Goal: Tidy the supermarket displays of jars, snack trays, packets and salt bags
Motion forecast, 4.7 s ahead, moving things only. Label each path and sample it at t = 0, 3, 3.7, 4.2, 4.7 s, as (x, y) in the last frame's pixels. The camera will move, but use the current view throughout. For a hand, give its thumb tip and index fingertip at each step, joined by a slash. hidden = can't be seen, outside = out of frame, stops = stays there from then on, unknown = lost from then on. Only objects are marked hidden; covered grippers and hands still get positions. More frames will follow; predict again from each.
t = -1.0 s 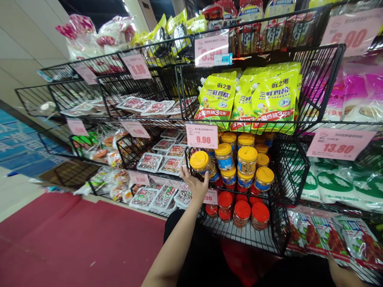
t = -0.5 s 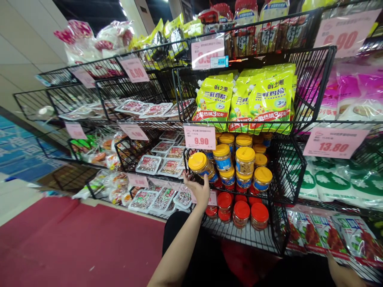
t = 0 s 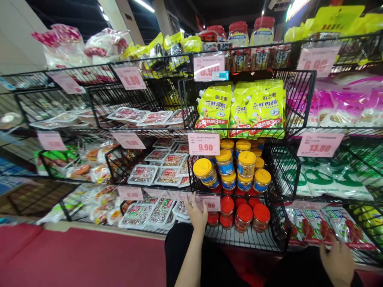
yellow-lidded jar with blue label: (205, 172) hidden (269, 156) (262, 143) (258, 147)
left hand: (204, 200)/(195, 192) (221, 187)/(217, 176) (216, 190)/(216, 179) stops

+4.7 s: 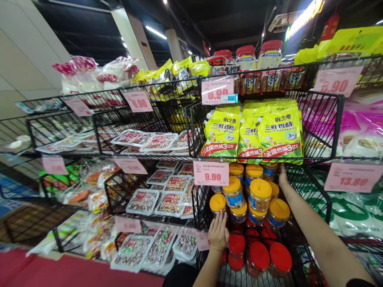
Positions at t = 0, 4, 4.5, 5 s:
red-lidded jar: (257, 259) (257, 259) (257, 261) (268, 270)
red-lidded jar: (279, 260) (269, 239) (270, 251) (270, 251)
left hand: (223, 228)/(225, 214) outside outside outside
right hand: (283, 163)/(275, 162) (265, 241)/(273, 229) (248, 267)/(267, 251) (266, 283)/(277, 262)

